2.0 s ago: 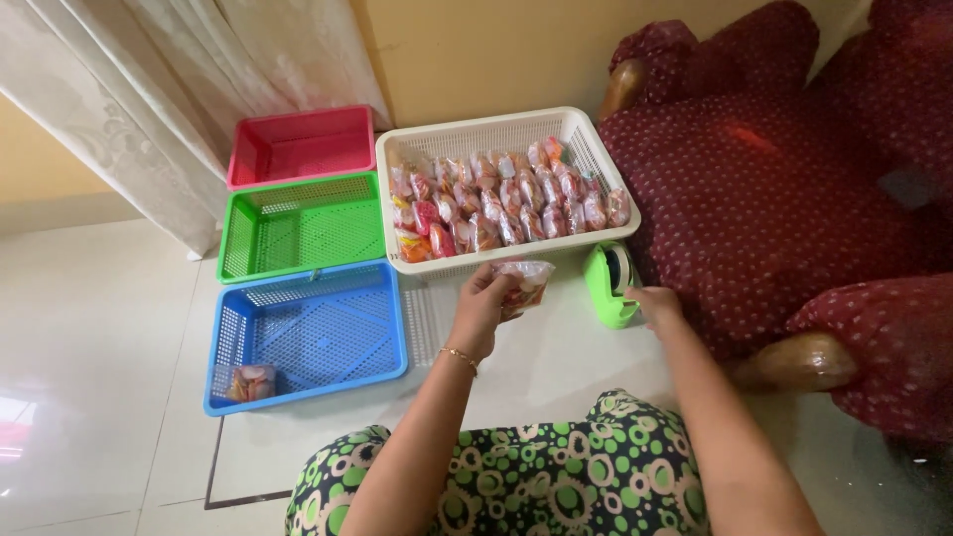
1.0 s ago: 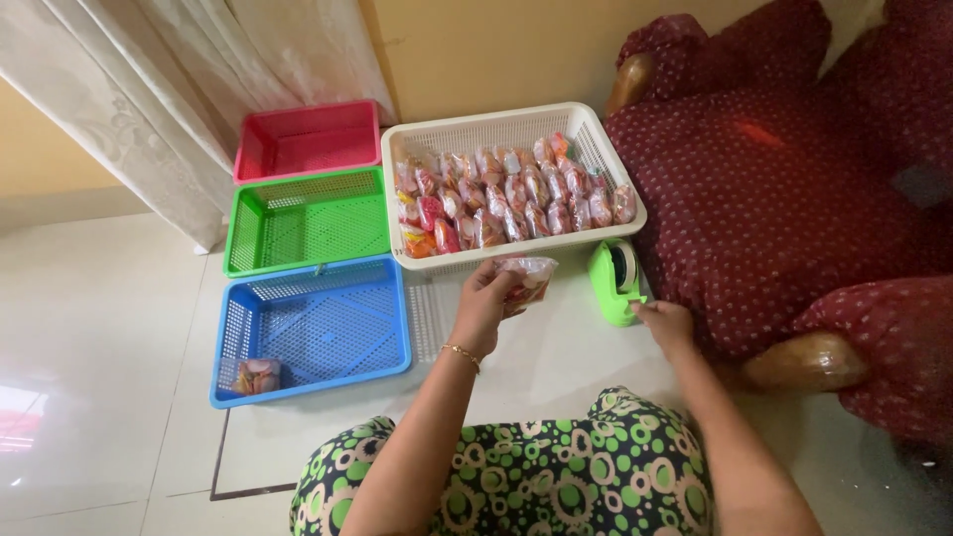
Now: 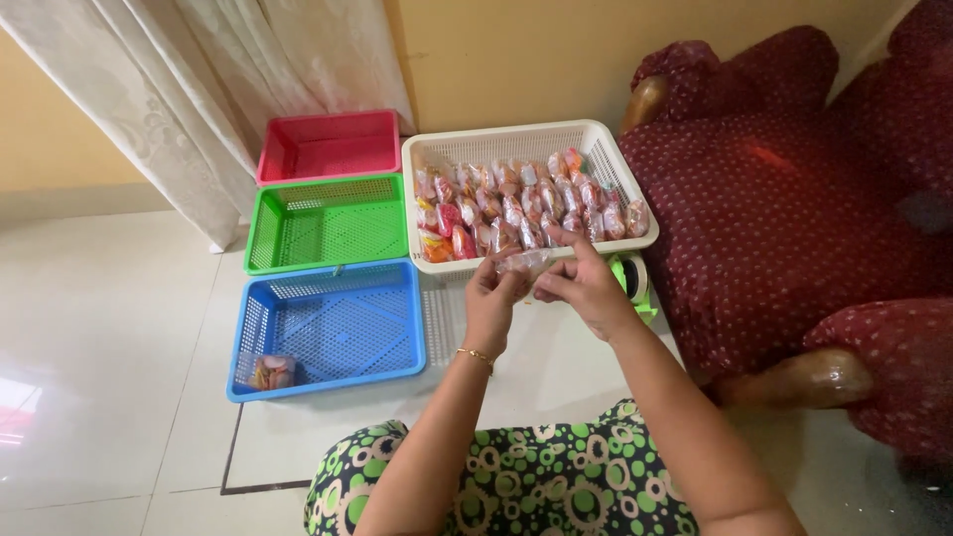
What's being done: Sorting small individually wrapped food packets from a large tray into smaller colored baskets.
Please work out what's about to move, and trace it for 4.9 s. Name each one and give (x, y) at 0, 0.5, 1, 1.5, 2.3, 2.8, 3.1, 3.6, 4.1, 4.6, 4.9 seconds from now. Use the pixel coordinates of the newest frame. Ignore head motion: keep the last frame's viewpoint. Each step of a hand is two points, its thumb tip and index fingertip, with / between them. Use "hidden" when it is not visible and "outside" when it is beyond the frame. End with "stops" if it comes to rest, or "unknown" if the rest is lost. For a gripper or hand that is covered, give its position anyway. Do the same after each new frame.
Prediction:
clear plastic snack packet: (526, 268) (530, 274) (519, 261) (531, 245) (515, 263) (546, 235) (570, 157) (553, 167) (553, 181) (553, 180) (526, 169)
left hand: (523, 271)/(519, 249) (535, 274)/(526, 250) (510, 259)/(511, 251) (516, 267)/(513, 244) (524, 277)/(511, 267) (535, 254)/(515, 237) (542, 158)/(541, 166) (541, 186)/(545, 167) (541, 195)/(549, 190) (541, 186)/(544, 177) (452, 212)/(457, 202)
right hand: (542, 280)/(550, 229) (541, 264)/(550, 241) (528, 265)/(537, 247) (526, 273)/(543, 242) (517, 276)/(519, 262) (551, 248)/(559, 216) (569, 173)/(583, 146) (553, 194)/(556, 177) (567, 192)/(561, 189) (566, 182)/(559, 174) (531, 193)/(525, 186)

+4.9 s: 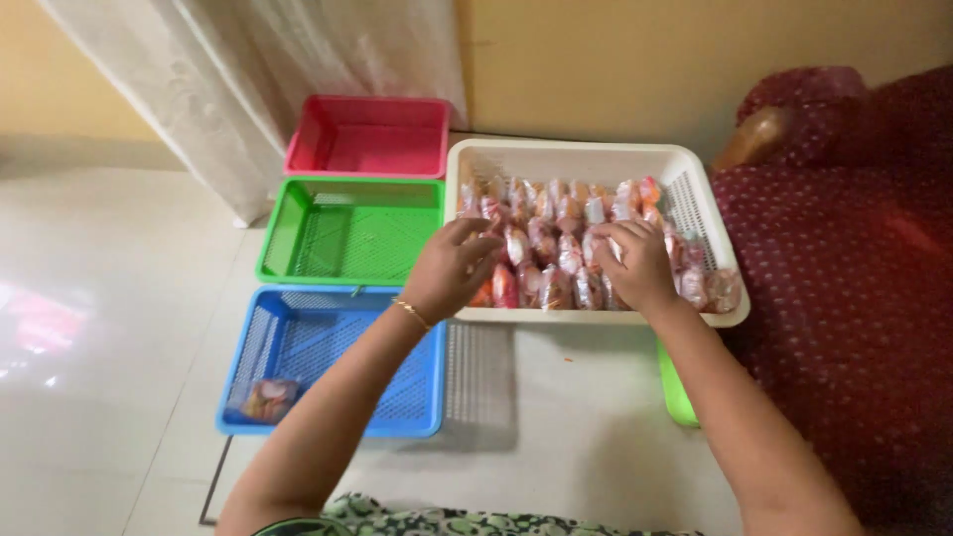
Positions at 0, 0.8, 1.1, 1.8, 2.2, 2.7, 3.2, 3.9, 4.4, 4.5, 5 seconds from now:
clear plastic snack packet: (270, 399) (280, 392) (378, 377) (577, 364) (562, 386) (557, 394) (569, 418) (578, 424) (570, 399) (562, 388) (552, 403)
left hand: (497, 257)/(505, 246) (269, 377)/(270, 378) (361, 354)/(343, 357) (554, 345)/(557, 347) (542, 345)/(544, 351) (565, 382)/(553, 351) (560, 387)/(559, 369) (556, 389)/(561, 386) (560, 373)/(552, 375) (550, 365)/(541, 370) (546, 362)/(537, 336)
right hand: (597, 244)/(591, 233) (361, 411)/(356, 400) (351, 450)/(379, 337) (539, 419)/(561, 355) (592, 362)/(589, 375) (580, 358)/(578, 355) (583, 376)/(586, 363) (587, 378)/(595, 383) (612, 340)/(600, 328) (578, 364)/(579, 336) (558, 367)/(563, 372)

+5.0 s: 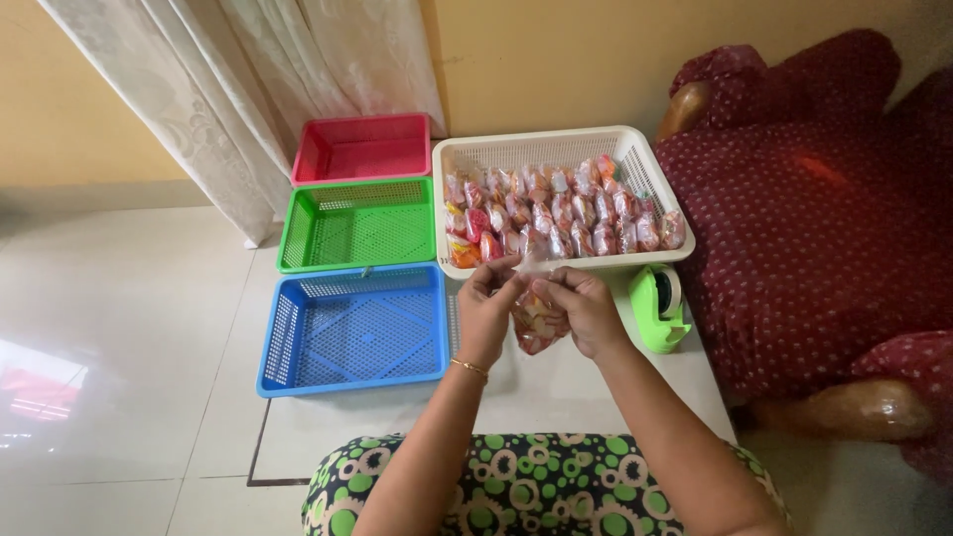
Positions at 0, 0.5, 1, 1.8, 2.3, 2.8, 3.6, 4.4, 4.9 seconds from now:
clear plastic snack packet: (538, 316) (534, 325) (544, 318) (545, 308) (544, 319) (538, 309) (547, 302) (559, 290) (559, 290)
left hand: (527, 276)/(518, 261) (526, 273)/(528, 264) (538, 273)/(532, 259) (549, 282)/(542, 267) (543, 283)/(547, 270) (540, 281)/(536, 264) (538, 281)/(538, 274) (551, 273)/(548, 277) (555, 271)/(553, 274)
right hand: (537, 283)/(542, 286) (541, 292)/(549, 286) (556, 289)/(551, 286) (554, 276)/(556, 266) (550, 283)/(550, 268) (543, 284)/(542, 267) (556, 282)/(545, 274) (594, 284)/(619, 216) (661, 315)/(677, 320)

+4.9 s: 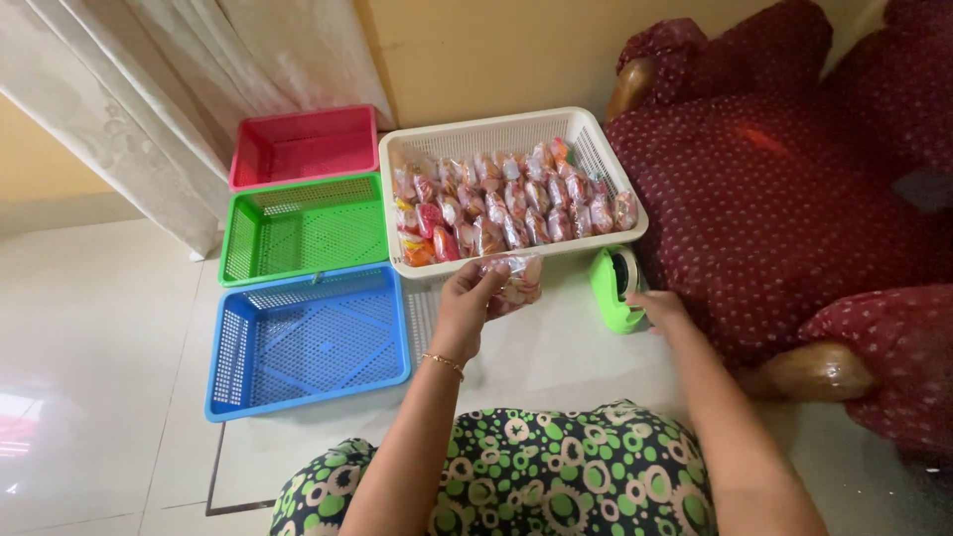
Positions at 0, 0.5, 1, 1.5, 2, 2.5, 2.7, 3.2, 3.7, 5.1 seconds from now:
clear plastic snack packet: (514, 283) (514, 281) (508, 279) (506, 272) (514, 271) (501, 260) (498, 255) (527, 262) (571, 159) (548, 164)
left hand: (508, 264)/(506, 266) (508, 263)/(505, 264) (503, 262)/(500, 257) (498, 261)/(494, 250) (511, 269)/(498, 252) (484, 258)/(489, 254) (480, 255)/(489, 246) (518, 267)/(500, 240) (564, 174)/(559, 142) (549, 196)/(540, 170)
right hand: (623, 294)/(639, 297) (630, 312)/(646, 314) (633, 324)/(635, 320) (566, 293)/(563, 274) (520, 271)/(532, 228) (515, 272)/(540, 245) (505, 285)/(504, 248) (518, 278)/(536, 271) (575, 178)/(573, 133) (550, 183)/(551, 158)

